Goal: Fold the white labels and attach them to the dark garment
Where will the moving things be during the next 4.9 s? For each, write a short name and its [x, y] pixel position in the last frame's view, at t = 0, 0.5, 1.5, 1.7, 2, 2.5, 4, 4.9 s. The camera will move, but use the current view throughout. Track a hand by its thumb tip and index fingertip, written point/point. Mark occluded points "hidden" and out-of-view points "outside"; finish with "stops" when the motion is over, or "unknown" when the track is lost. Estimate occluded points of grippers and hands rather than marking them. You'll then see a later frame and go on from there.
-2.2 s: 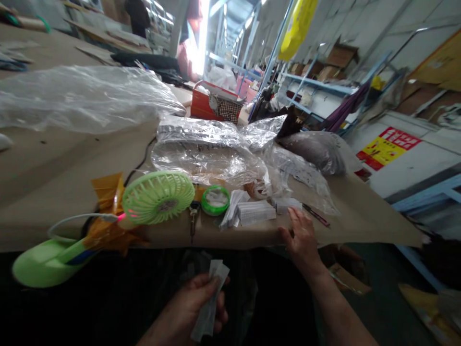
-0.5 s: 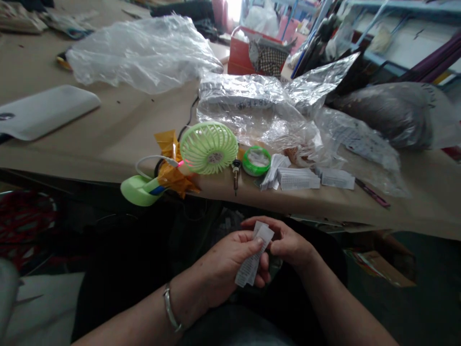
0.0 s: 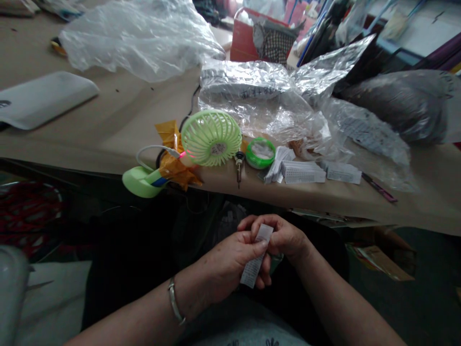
bunch of white labels: [256, 256] [248, 249] [239, 243] [236, 213] [235, 202] [234, 202] hidden hidden
bunch of white labels: hidden hidden hidden hidden hidden hidden [278, 179] [258, 227]
left hand: [272, 241]/[273, 251] [264, 234]/[265, 243] [251, 227]/[257, 235] [243, 217]/[247, 225] [235, 200]/[240, 204] [232, 194]/[239, 199] [244, 216]/[248, 219] [268, 210]/[271, 212]
right hand: [269, 244]/[253, 236] [261, 232]/[254, 216] [247, 217]/[252, 224] [242, 208]/[245, 215] [242, 197]/[242, 203] [242, 194]/[241, 198] [284, 189]/[279, 189] [300, 193]/[295, 185]

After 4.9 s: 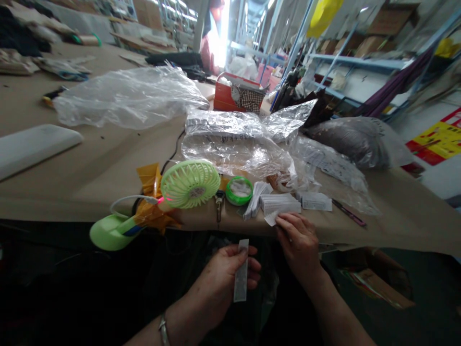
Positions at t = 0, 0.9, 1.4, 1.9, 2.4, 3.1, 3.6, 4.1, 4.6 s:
bunch of white labels: [241, 271] [248, 279] [245, 283] [242, 286] [242, 287] [227, 290] [228, 296] [228, 303] [220, 300]
left hand: [251, 250]/[254, 251] [262, 260]/[265, 261] [259, 258]/[259, 264] [257, 261]/[256, 266] [255, 263]/[259, 267] [239, 263]/[242, 267] [240, 268]/[249, 275] [244, 278]/[245, 294] [238, 275]/[239, 290]
right hand: [280, 228]/[275, 220] [255, 293]/[249, 297] [302, 226]/[308, 208] [306, 228]/[313, 209] [318, 241]/[315, 238] [239, 295]/[229, 301] [253, 274]/[249, 259] [238, 282]/[227, 266] [237, 273]/[233, 250]

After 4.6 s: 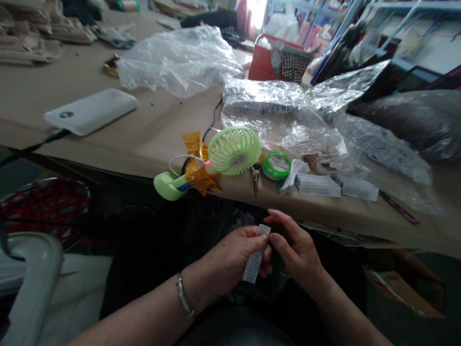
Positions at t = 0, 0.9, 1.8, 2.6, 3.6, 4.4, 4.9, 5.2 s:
bunch of white labels: [256, 254] [252, 208] [253, 204] hidden hidden hidden hidden hidden
bunch of white labels: hidden hidden hidden hidden [293, 188] [272, 234] [276, 235] [275, 239]
left hand: [274, 237]/[273, 250] [252, 210]/[257, 215] [251, 201]/[256, 208] [244, 216]/[249, 214] [258, 233]/[263, 236] [282, 217]/[283, 219] [289, 222]/[293, 221] [293, 223]/[297, 226]
right hand: [272, 236]/[267, 217] [257, 207]/[258, 213] [258, 201]/[257, 204] [288, 189]/[282, 184] [299, 199]/[292, 196] [310, 207]/[311, 192] [300, 235]/[292, 236] [284, 247]/[277, 251]

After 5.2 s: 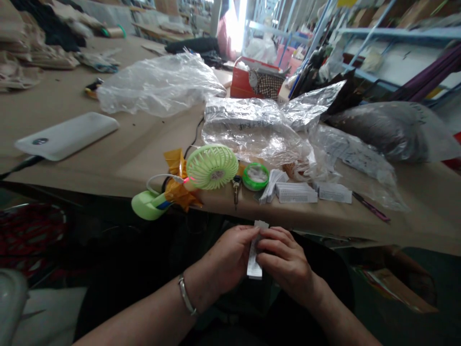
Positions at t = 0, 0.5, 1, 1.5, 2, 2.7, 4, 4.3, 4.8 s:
bunch of white labels: [255, 251] [251, 251] [252, 253] [247, 251] [242, 251] [249, 272] [236, 231] [234, 220] [234, 218]
left hand: [270, 233]/[274, 236] [265, 232]/[266, 237] [264, 235]/[264, 239] [260, 234]/[259, 236] [254, 233]/[254, 236] [266, 256]/[266, 272] [242, 234]/[246, 242] [235, 221]/[240, 226] [232, 215]/[238, 223]
right hand: [265, 258]/[258, 263] [306, 223]/[312, 203] [337, 218]/[333, 217] [257, 262]/[248, 264] [251, 262]/[243, 262] [263, 262]/[251, 248] [239, 228]/[243, 234] [237, 220]/[240, 225] [237, 215]/[238, 219]

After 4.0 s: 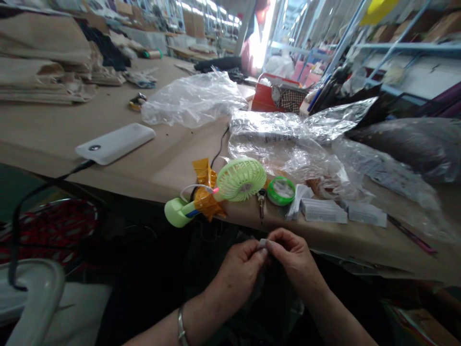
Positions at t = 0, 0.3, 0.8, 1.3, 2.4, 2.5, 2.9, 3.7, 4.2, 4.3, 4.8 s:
bunch of white labels: [263, 246] [261, 235] [261, 232] [261, 228] hidden hidden hidden hidden hidden hidden hidden
bunch of white labels: hidden hidden hidden hidden [300, 216] [301, 220] [293, 246] [291, 266] [288, 271] [283, 269] [281, 271]
left hand: [270, 251]/[273, 260] [262, 236]/[268, 242] [259, 229]/[265, 238] [259, 227]/[264, 236] [274, 251]/[278, 256] [281, 250]/[285, 257] [299, 239]/[301, 242] [303, 251]/[306, 251] [306, 252]/[304, 255] [300, 249]/[299, 253] [294, 252]/[294, 258]
right hand: [266, 244]/[269, 250] [264, 234]/[266, 240] [265, 230]/[265, 234] [265, 226]/[265, 231] [307, 229]/[301, 228] [309, 233]/[304, 232] [313, 256]/[306, 243] [306, 274]/[297, 278] [308, 278]/[300, 271] [330, 258]/[330, 241] [363, 242]/[358, 234]

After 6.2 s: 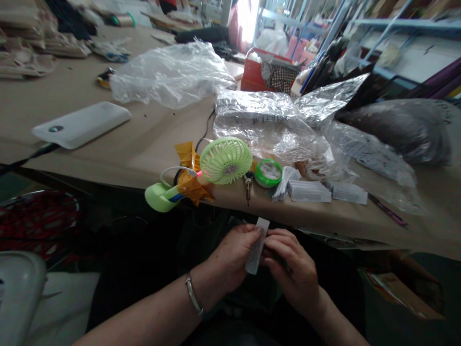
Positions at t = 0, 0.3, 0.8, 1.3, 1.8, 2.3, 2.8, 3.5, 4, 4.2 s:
bunch of white labels: [256, 246] [260, 256] [260, 260] [257, 259] [258, 266] [250, 257] [243, 251] [245, 216] [246, 213] [246, 212]
left hand: [268, 229]/[271, 236] [273, 236]/[277, 246] [275, 243]/[276, 254] [273, 246]/[276, 253] [275, 251]/[274, 268] [265, 240]/[266, 255] [257, 233]/[258, 249] [245, 216]/[250, 220] [245, 210]/[251, 217] [244, 210]/[250, 217]
right hand: [272, 256]/[266, 247] [274, 235]/[273, 234] [270, 243]/[263, 225] [268, 243]/[262, 225] [271, 255]/[259, 245] [262, 245]/[258, 224] [256, 231]/[256, 233] [250, 213]/[251, 219] [252, 210]/[251, 215] [252, 209]/[251, 214]

